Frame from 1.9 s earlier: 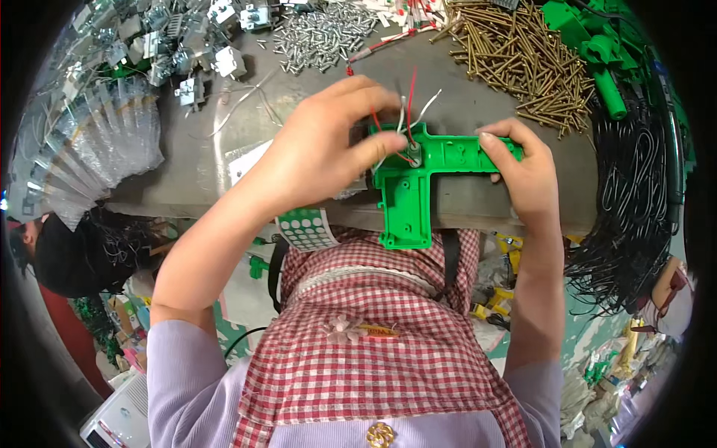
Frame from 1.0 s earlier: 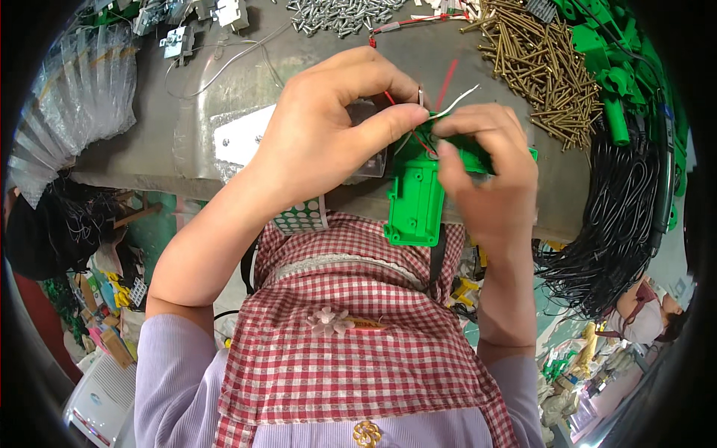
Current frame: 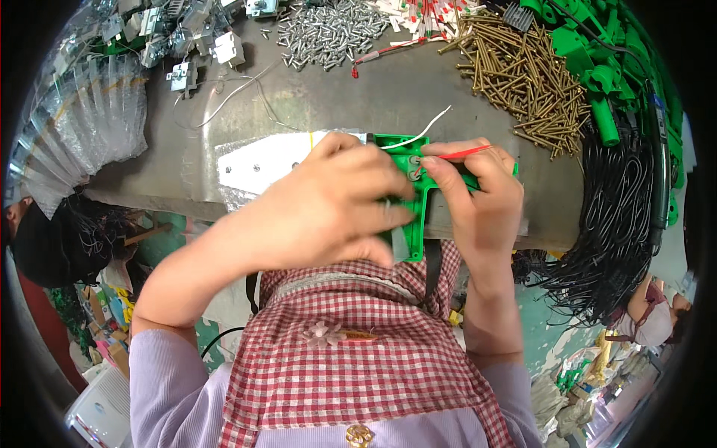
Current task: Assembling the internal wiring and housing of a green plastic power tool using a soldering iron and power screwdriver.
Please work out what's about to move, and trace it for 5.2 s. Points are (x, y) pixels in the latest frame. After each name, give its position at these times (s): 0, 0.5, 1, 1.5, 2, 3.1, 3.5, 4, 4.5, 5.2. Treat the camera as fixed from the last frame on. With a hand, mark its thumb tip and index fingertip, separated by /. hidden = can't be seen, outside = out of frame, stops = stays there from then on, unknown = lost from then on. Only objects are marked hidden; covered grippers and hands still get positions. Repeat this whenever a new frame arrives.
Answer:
green plastic tool housing: (421, 188) (409, 191) (406, 191) (413, 187) (405, 190) stops
bubble-wrapped metal heating plate: (274, 164) (320, 184) (323, 184) (323, 178) (325, 186) stops
red and white lead wires: (454, 153) (405, 113) (402, 110) (401, 113) (387, 120) (379, 130) (380, 133) (377, 129) (369, 139) (371, 144)
left hand: (386, 254)/(393, 219) (397, 117)/(395, 119) (404, 114)/(400, 116) (405, 119)/(394, 124) (359, 91)/(377, 63) (364, 124)/(358, 116) (366, 137)/(359, 105) (361, 119)/(359, 106) (359, 135)/(359, 131) (363, 148)/(355, 126)
right hand: (427, 165)/(435, 160) (412, 139)/(416, 141) (411, 128)/(414, 144) (409, 129)/(414, 145) (398, 141)/(406, 145) (392, 137)/(393, 123) (386, 148)/(386, 134) (390, 135)/(395, 127) (383, 144)/(393, 138) (377, 150)/(385, 144)

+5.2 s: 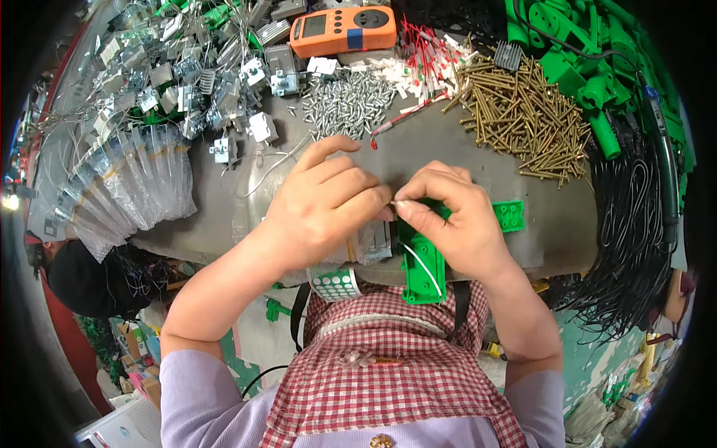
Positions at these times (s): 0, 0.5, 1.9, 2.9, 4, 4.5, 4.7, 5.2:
green plastic tool housing: (423, 246) (423, 246) (423, 246) (404, 239) (430, 253) stops
bubble-wrapped metal heating plate: (361, 244) (361, 244) (361, 244) (341, 231) stops
black bundled power cord: hidden hidden hidden (648, 272) (604, 157) (596, 150) stops
left hand: (387, 211)/(378, 194) (397, 96)/(403, 86) (380, 198)/(384, 186) (315, 257)/(343, 195) (450, 213)/(462, 199) (431, 101)/(431, 93) (423, 107)/(429, 97) (433, 133)/(428, 130)
right hand: (399, 212)/(405, 205) (397, 214)/(402, 204) (411, 207)/(414, 201) (673, 241)/(672, 244) (504, 193)/(503, 164) (489, 172)/(490, 177) (489, 171)/(481, 172) (480, 165)/(471, 167)

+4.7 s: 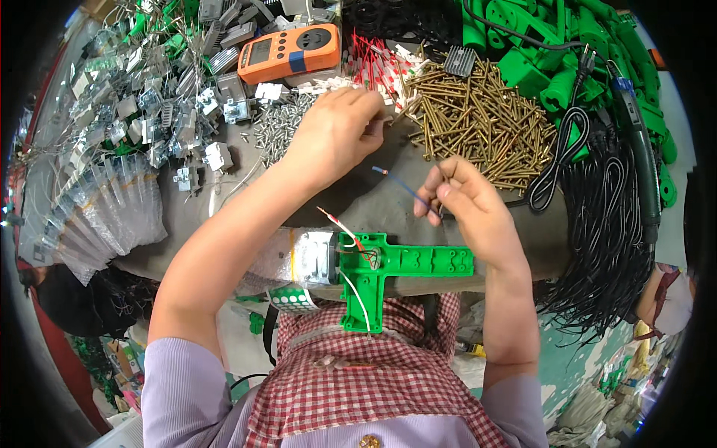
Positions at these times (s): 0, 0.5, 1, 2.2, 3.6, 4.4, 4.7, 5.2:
black bundled power cord: (559, 157) (557, 161) (555, 162) (535, 187) (516, 189) (508, 191) (504, 190) (493, 192)
small white insulating sleeve: hidden (374, 152) hidden hidden hidden hidden hidden (394, 231)
left hand: (371, 123)/(376, 113) (371, 153)/(368, 150) (384, 183)/(385, 173) (354, 297)/(359, 288) (365, 250)/(367, 244) (359, 235)/(361, 218) (363, 242)/(360, 234) (351, 238)/(342, 232)
right hand: (437, 186)/(429, 187) (425, 181)/(417, 184) (411, 184)/(410, 173) (400, 250)/(387, 240) (400, 247)/(381, 235) (387, 233)/(391, 232) (380, 240)/(383, 227) (374, 240)/(366, 208)

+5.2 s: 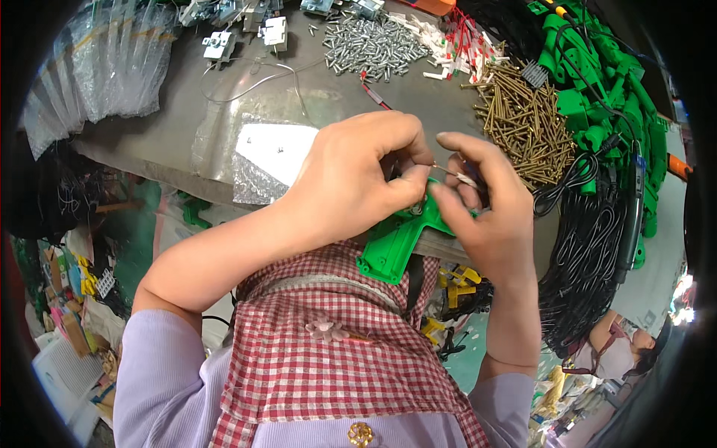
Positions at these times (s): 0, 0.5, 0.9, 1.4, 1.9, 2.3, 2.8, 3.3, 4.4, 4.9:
black bundled power cord: (569, 179) (567, 177) (565, 172) (563, 174) (588, 175) (589, 200) (595, 213) (597, 210) (595, 201) (599, 194)
left hand: (412, 172)/(411, 162) (414, 180)/(411, 171) (412, 173)/(410, 163) (410, 180)/(408, 166) (368, 223)/(415, 194) (442, 175)/(466, 168) (434, 163)/(470, 162) (448, 149)/(465, 150) (449, 156)/(452, 149) (435, 161)/(441, 145)
right hand: (438, 182)/(446, 148) (435, 181)/(441, 166) (444, 165)/(445, 160) (430, 178)/(435, 170) (491, 154)/(486, 129) (445, 197)/(440, 192) (454, 188)/(434, 187) (461, 181)/(471, 178) (457, 187)/(459, 183) (449, 184)/(455, 187)

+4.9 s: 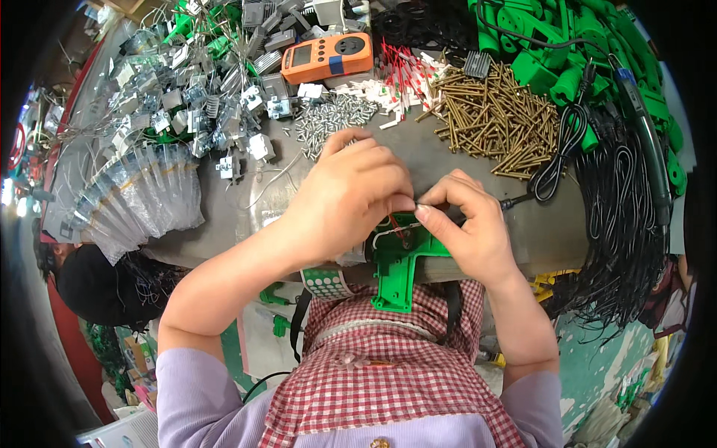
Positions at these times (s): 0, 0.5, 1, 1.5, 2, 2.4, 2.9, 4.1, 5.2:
bubble-wrapped metal heating plate: (350, 253) (350, 253) (350, 253) (350, 253) (350, 253) (350, 253) (319, 222) (320, 212) (320, 212)
black bundled power cord: (559, 152) (559, 149) (551, 154) (554, 157) (558, 158) (553, 170) (558, 149) stops
gray finned heat sink: hidden hidden hidden hidden hidden hidden (438, 192) (389, 275) (386, 286)
small white insulating sleeve: hidden (390, 131) (390, 176) (409, 191) (428, 207) hidden hidden (397, 163) (397, 163)
left hand: (399, 201)/(397, 187) (385, 137)/(384, 128) (395, 182)/(393, 171) (400, 199)/(410, 189) (405, 196)/(413, 185) (418, 196)/(408, 184) (317, 213)/(315, 176) (337, 244)/(336, 203) (286, 162)/(279, 134)
right hand: (419, 216)/(429, 215) (419, 215)/(428, 210) (420, 207)/(429, 205) (419, 209)/(431, 203) (420, 226)/(437, 216) (428, 211)/(438, 205) (439, 186)/(435, 173) (379, 301)/(379, 244) (389, 311)/(377, 264)

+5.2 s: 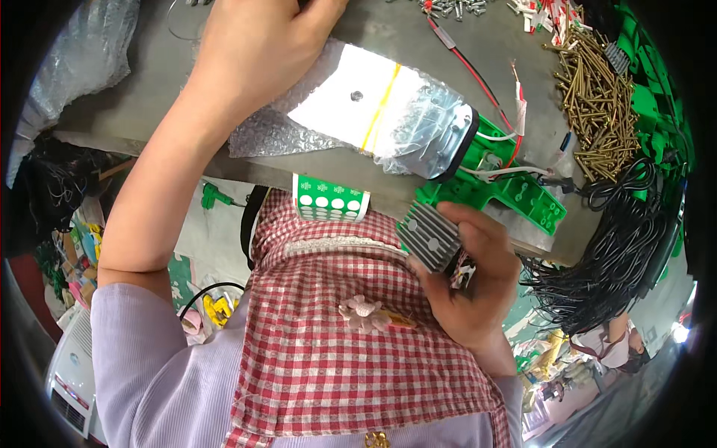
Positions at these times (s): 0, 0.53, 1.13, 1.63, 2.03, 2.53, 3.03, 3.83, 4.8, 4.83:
gray finned heat sink: (429, 236) (445, 207) (437, 203) stops
white thermostat switch with thin wire: hidden hidden hidden outside outside hidden hidden (523, 295) (524, 288) (524, 288)
right hand: (413, 263)/(449, 217) (435, 221)/(472, 188) (449, 218)/(487, 168) outside outside (516, 253)/(503, 211) (489, 269)/(487, 240) (538, 258)/(540, 230) (544, 250)/(537, 216) (544, 251)/(537, 217)

